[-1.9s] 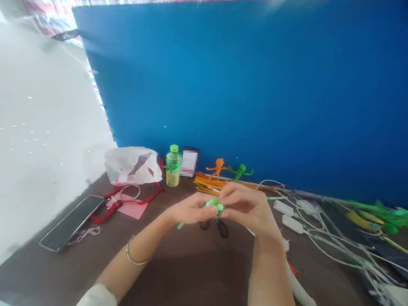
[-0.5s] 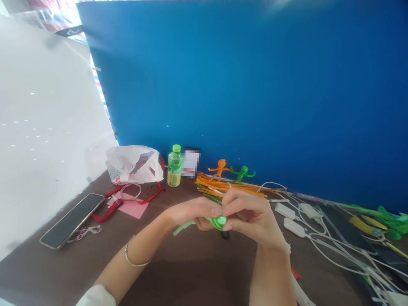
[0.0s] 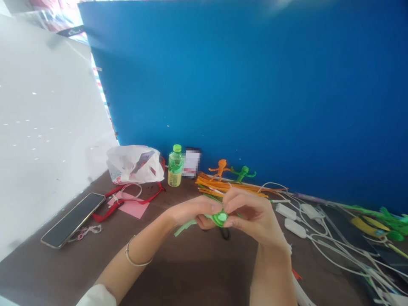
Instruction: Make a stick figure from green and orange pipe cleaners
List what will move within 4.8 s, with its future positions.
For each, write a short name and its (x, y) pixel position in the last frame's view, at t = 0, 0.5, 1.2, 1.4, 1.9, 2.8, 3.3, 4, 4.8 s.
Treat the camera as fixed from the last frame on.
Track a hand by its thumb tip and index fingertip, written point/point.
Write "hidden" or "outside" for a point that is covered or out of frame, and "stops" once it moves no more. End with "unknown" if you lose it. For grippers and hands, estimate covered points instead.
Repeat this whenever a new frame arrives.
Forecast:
light green pipe cleaner figure: (217, 219) (215, 205) (212, 197) (212, 198) (213, 199) (218, 200) (215, 201) (217, 201) (213, 203)
left hand: (223, 208)/(215, 219) (218, 193)/(213, 210) (215, 185)/(211, 202) (216, 187)/(212, 204) (217, 187)/(213, 205) (223, 192)/(216, 211) (216, 186)/(217, 208) (219, 193)/(218, 205) (219, 207)/(212, 207)
right hand: (224, 222)/(226, 216) (224, 206)/(226, 206) (223, 196)/(222, 197) (225, 196)/(223, 199) (224, 197)/(224, 200) (226, 200)/(228, 200) (225, 202)/(226, 202) (223, 204)/(224, 205) (223, 211)/(222, 206)

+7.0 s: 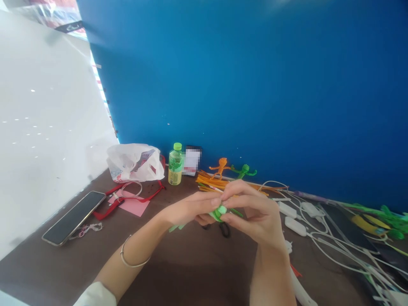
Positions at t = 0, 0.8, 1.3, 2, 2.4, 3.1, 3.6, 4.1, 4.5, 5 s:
light green pipe cleaner figure: (218, 212) (215, 203) (216, 200) (219, 204) (219, 204) (219, 207) (220, 210) (216, 206) (214, 196) (215, 183)
left hand: (224, 201)/(221, 211) (224, 215)/(220, 202) (226, 214)/(223, 191) (219, 195)/(232, 199) (219, 193)/(229, 205) (217, 193)/(223, 212) (219, 194)/(225, 216) (217, 188)/(223, 208) (219, 203)/(224, 202) (215, 185)/(221, 191)
right hand: (223, 213)/(224, 210) (224, 206)/(223, 202) (226, 203)/(227, 198) (224, 205)/(224, 201) (222, 205)/(223, 201) (223, 208)/(222, 203) (222, 209)/(222, 205) (222, 204)/(221, 201) (227, 194)/(222, 190) (235, 178)/(226, 175)

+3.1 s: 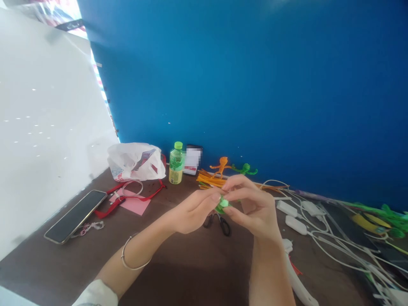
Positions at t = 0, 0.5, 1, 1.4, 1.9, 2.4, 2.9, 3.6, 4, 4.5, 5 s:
light green pipe cleaner figure: (221, 206) (221, 208) (218, 204) (216, 194) (217, 181) (208, 172) (205, 189) (194, 200) (197, 202) (197, 203) (187, 193)
left hand: (219, 192)/(225, 210) (221, 192)/(226, 214) (219, 186)/(224, 207) (221, 201)/(225, 200) (217, 183)/(222, 189) (209, 175)/(207, 172) (189, 186)/(192, 186) (196, 207)/(196, 208) (198, 214)/(197, 213) (196, 209)/(195, 212) (190, 198)/(193, 201)
right hand: (225, 206)/(224, 201) (224, 207)/(224, 203) (224, 203)/(222, 199) (228, 192)/(223, 189) (237, 176)/(227, 173) (224, 179)/(222, 182) (206, 196)/(206, 199) (198, 207)/(198, 207) (199, 207)/(199, 208) (201, 207)/(198, 208) (215, 201)/(213, 200)

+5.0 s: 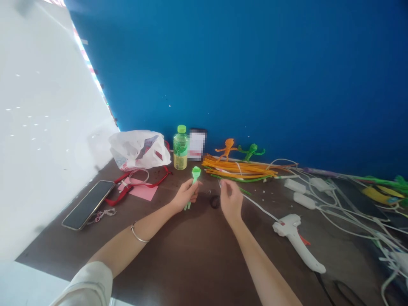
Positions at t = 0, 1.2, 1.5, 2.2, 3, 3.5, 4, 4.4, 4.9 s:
green pipe cleaner: (246, 180) (246, 180) (246, 180) (246, 180) (222, 176) (243, 151) (216, 174) (216, 196) (235, 213)
left hand: (199, 182)/(201, 185) (198, 181)/(202, 182) (193, 179)/(197, 181) (195, 180)/(199, 184) (195, 179)/(200, 183) (195, 180)/(200, 183) (196, 180)/(199, 187) (192, 177)/(197, 189) (197, 181)/(197, 192)
right hand: (224, 183)/(221, 182) (227, 174)/(222, 170) (221, 170)/(216, 165) (230, 172)/(230, 174) (234, 180)/(232, 176) (250, 155)/(250, 156) (232, 179)/(227, 179) (222, 199)/(218, 194) (208, 197)/(209, 187)

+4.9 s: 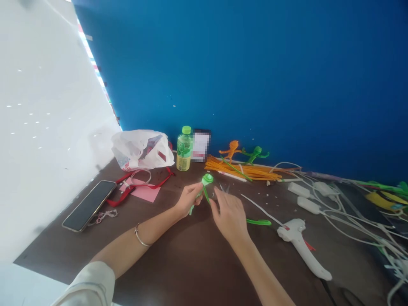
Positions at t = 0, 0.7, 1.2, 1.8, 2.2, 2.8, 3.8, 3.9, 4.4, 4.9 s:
light green pipe cleaner figure: (205, 183) (207, 184) (209, 186) (211, 196) (219, 206) (209, 191) (217, 203) (217, 204) (210, 193) (210, 188)
green pipe cleaner: (247, 221) (243, 234) (241, 232) (276, 243) (268, 189) (243, 211) (255, 199) (256, 201) (253, 202) (257, 200)
left hand: (201, 184)/(201, 195) (203, 186)/(204, 189) (203, 186)/(202, 192) (207, 192)/(200, 197) (215, 200)/(205, 204) (205, 189)/(200, 199) (212, 199)/(206, 204) (213, 199)/(206, 204) (206, 191)/(205, 200) (207, 191)/(207, 197)
right hand: (213, 201)/(213, 190) (209, 192)/(206, 195) (210, 193)/(208, 194) (217, 198)/(216, 202) (219, 191)/(220, 195) (207, 199)/(206, 204) (226, 198)/(217, 199) (225, 198)/(217, 199) (219, 193)/(217, 194) (222, 193)/(219, 194)

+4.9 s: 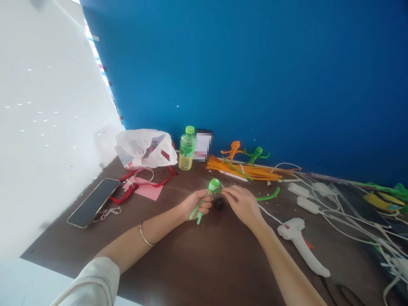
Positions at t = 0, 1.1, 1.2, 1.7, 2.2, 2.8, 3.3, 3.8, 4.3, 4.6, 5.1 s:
light green pipe cleaner figure: (213, 187) (213, 187) (216, 189) (216, 191) (215, 191) (214, 191) (215, 191) (208, 184) (205, 181) (197, 185) (198, 189)
green pipe cleaner: (259, 199) (254, 183) (257, 188) (245, 178) (236, 176) (237, 178) (244, 182) (233, 176) (232, 177) (226, 178) (226, 176)
green pipe cleaner: (235, 169) (235, 169) (235, 169) (235, 169) (235, 169) (235, 169) (235, 169) (235, 169) (242, 164) (265, 169) (215, 206)
left hand: (210, 190)/(210, 195) (212, 191)/(216, 193) (214, 194)/(218, 197) (215, 197)/(217, 198) (218, 201)/(219, 201) (217, 197)/(220, 198) (216, 196)/(216, 202) (209, 186)/(209, 194) (204, 185)/(206, 192) (199, 188)/(195, 174) (208, 189)/(211, 198)
right hand: (225, 192)/(222, 193) (228, 195)/(228, 188) (229, 195)/(229, 191) (226, 199)/(224, 202) (219, 203)/(219, 202) (217, 205)/(216, 203) (225, 200)/(224, 198) (234, 190)/(231, 189) (246, 170)/(245, 171) (269, 180)/(268, 176) (224, 210)/(223, 208)

